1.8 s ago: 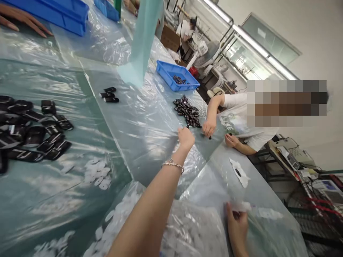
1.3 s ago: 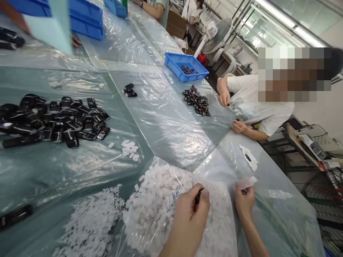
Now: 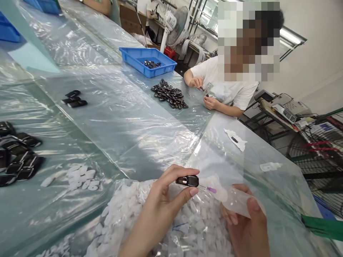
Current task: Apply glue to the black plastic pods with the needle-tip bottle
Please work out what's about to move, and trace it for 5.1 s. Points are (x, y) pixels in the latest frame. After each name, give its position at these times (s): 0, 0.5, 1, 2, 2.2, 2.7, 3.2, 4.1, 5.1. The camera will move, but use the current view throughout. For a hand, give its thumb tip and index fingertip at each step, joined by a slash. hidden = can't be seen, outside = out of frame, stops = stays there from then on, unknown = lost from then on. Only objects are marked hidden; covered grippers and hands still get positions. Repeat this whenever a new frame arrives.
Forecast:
black plastic pod: (188, 181) (193, 187) (197, 193) (197, 193) (196, 192) (207, 139) (199, 121) stops
translucent needle-tip glue bottle: (240, 202) (242, 203) (248, 204) (249, 203) (247, 202) (231, 148) (225, 128) (217, 127) (217, 127)
left hand: (197, 185)/(200, 173) (202, 190)/(207, 177) (207, 197)/(213, 183) (206, 198)/(212, 183) (207, 198)/(211, 185) (216, 144)/(216, 139) (205, 121)/(204, 120) stops
right hand: (247, 192)/(230, 193) (244, 191)/(233, 195) (251, 189)/(239, 194) (252, 189)/(239, 195) (251, 190)/(238, 193) (239, 137)/(234, 151) (229, 123)/(221, 126) (223, 122)/(219, 126) (221, 121)/(219, 126)

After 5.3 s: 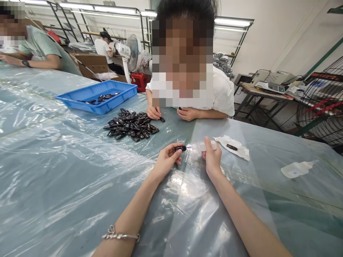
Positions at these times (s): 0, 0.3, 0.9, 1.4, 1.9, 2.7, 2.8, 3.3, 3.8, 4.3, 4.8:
left hand: (184, 148)/(184, 145) (184, 148)/(184, 145) (183, 147)/(184, 145) (183, 148)/(184, 145) (183, 148)/(184, 145) (175, 139)/(179, 141) (175, 139)/(176, 139) (172, 137)/(179, 142) (181, 143)/(183, 147) (180, 144)/(183, 146) (183, 147)/(183, 144)

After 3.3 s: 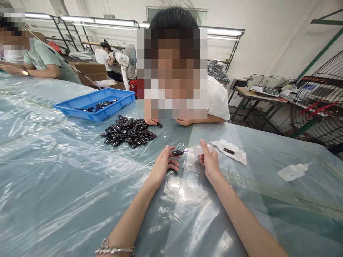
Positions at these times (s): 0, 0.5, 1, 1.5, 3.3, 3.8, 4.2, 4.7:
black plastic pod: (177, 153) (178, 154) (178, 152) (179, 154) (182, 158) (182, 159) (181, 158) (181, 156)
translucent needle-tip glue bottle: (201, 150) (202, 151) (202, 151) (203, 151) (205, 152) (205, 151) (205, 151) (213, 147)
left hand: (169, 143)/(176, 147) (178, 148)/(180, 152) (177, 150)/(180, 151) (180, 153)/(181, 149) (185, 160)/(184, 156) (186, 158)/(184, 157) (185, 159)/(184, 156) (183, 157)/(182, 154)
right hand: (201, 139)/(200, 150) (201, 140)/(201, 151) (202, 141)/(201, 151) (203, 140)/(203, 150) (203, 141)/(204, 149) (203, 141)/(204, 150) (203, 141)/(204, 149) (215, 137)/(212, 146)

